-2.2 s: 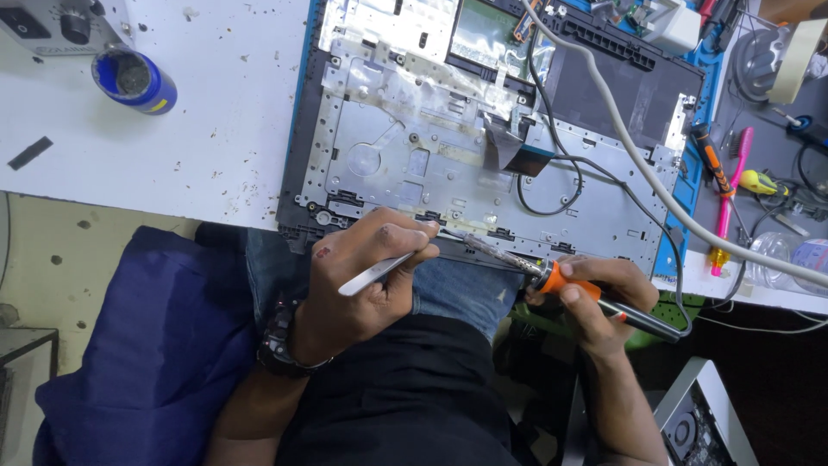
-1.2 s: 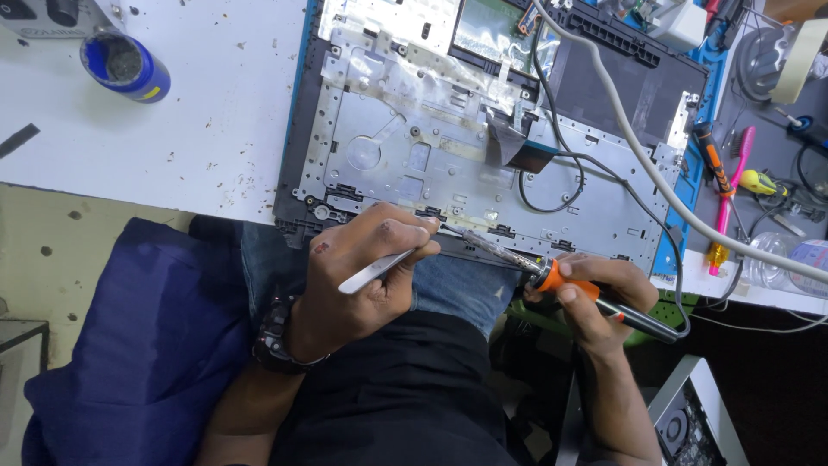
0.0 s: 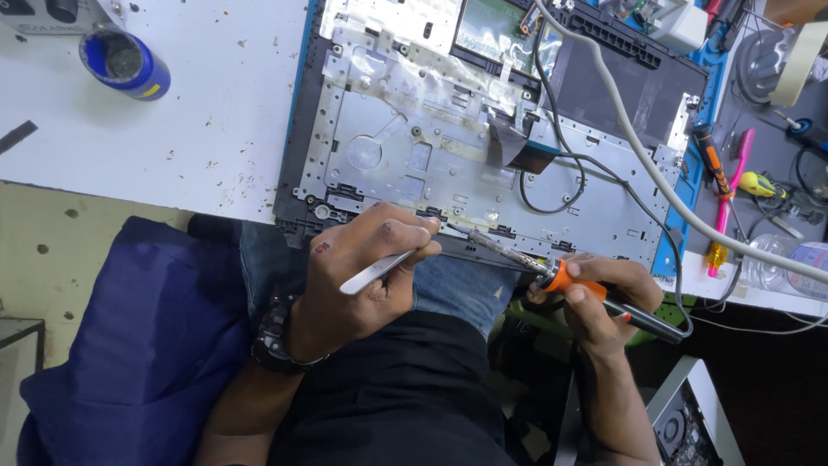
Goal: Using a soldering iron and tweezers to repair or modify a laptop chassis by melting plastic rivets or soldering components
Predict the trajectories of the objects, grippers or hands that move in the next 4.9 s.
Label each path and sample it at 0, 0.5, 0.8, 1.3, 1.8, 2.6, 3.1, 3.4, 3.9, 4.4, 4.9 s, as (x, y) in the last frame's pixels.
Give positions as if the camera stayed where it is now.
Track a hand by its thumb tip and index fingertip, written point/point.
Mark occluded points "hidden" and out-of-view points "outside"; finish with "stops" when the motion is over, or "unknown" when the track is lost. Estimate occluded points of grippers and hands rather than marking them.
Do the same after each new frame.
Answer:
orange and black soldering iron: (569, 282) (567, 282) (564, 281) (566, 281) (567, 280) (586, 288) (599, 272) (597, 268) (572, 276) stops
right hand: (571, 287)/(575, 271) (565, 288)/(572, 274) (570, 290)/(576, 275) (571, 288)/(577, 273) (567, 290)/(573, 272) (576, 300)/(592, 275) (596, 292)/(609, 264) (595, 280)/(603, 258) (571, 280)/(579, 265) (563, 283)/(572, 262) (558, 281)/(566, 259)

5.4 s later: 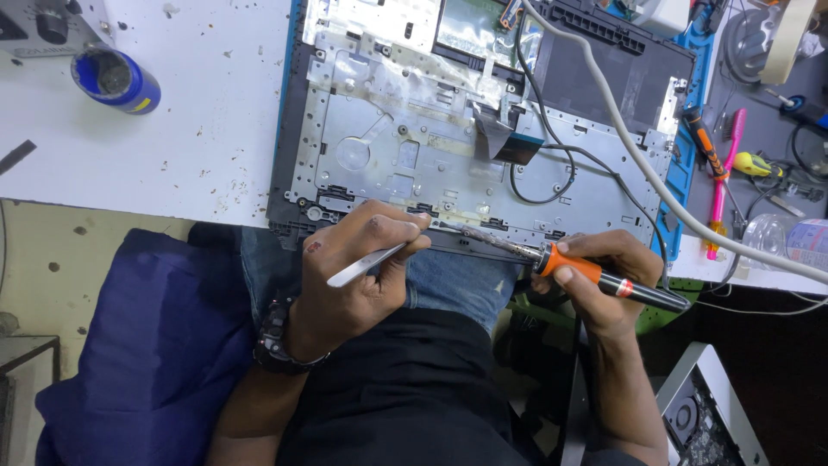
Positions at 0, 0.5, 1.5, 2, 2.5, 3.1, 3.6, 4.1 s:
orange and black soldering iron: (565, 264) (562, 264) (579, 271) (561, 267) (575, 260) (516, 245) (472, 246) (550, 268)
right hand: (558, 266)/(567, 249) (544, 273)/(558, 252) (564, 275)/(576, 255) (552, 273)/(564, 247) (560, 265)/(569, 242) (480, 301)/(474, 265) (429, 283)/(444, 266) (527, 328)/(500, 275)

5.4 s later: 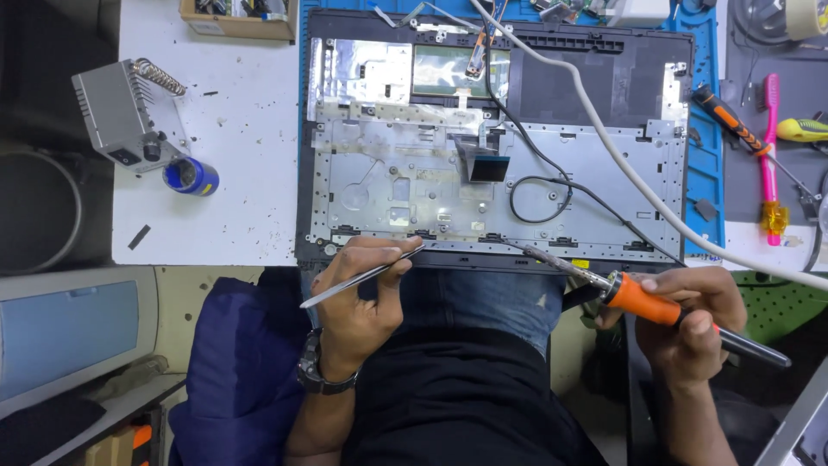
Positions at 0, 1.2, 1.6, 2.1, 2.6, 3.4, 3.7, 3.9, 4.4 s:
orange and black soldering iron: (639, 299) (634, 299) (650, 320) (651, 313) (632, 300) (633, 302) (631, 299) (611, 296) (585, 290)
metal tweezers: (364, 276) (247, 309) (331, 339) (316, 354) (351, 259) (387, 250) (410, 254) (432, 249) (431, 247)
left hand: (403, 259)/(397, 257) (293, 299)/(275, 285) (336, 356)/(363, 317) (337, 348)/(358, 340) (381, 252)/(381, 262) (412, 247)/(426, 254) (433, 249)/(448, 254) (448, 248)/(456, 252) (433, 244)/(450, 251)
right hand: (695, 319)/(656, 289) (696, 315)/(642, 280) (721, 338)/(641, 297) (719, 331)/(640, 292) (697, 316)/(631, 285) (700, 323)/(626, 285) (692, 317)/(626, 284) (637, 306)/(614, 282) (595, 301)/(596, 275)

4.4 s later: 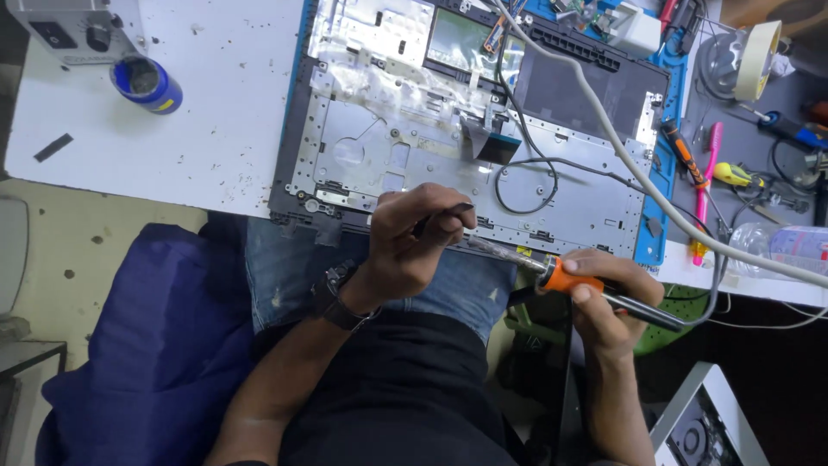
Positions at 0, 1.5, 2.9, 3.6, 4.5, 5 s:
orange and black soldering iron: (569, 280) (573, 263) (560, 275) (566, 277) (554, 272) (556, 273)
metal tweezers: (454, 211) (446, 216) stops
right hand: (580, 290)/(581, 267) (597, 269)/(574, 247) (569, 277)/(556, 262) (569, 285)/(566, 262) (561, 278)/(554, 260) (562, 280)/(557, 263)

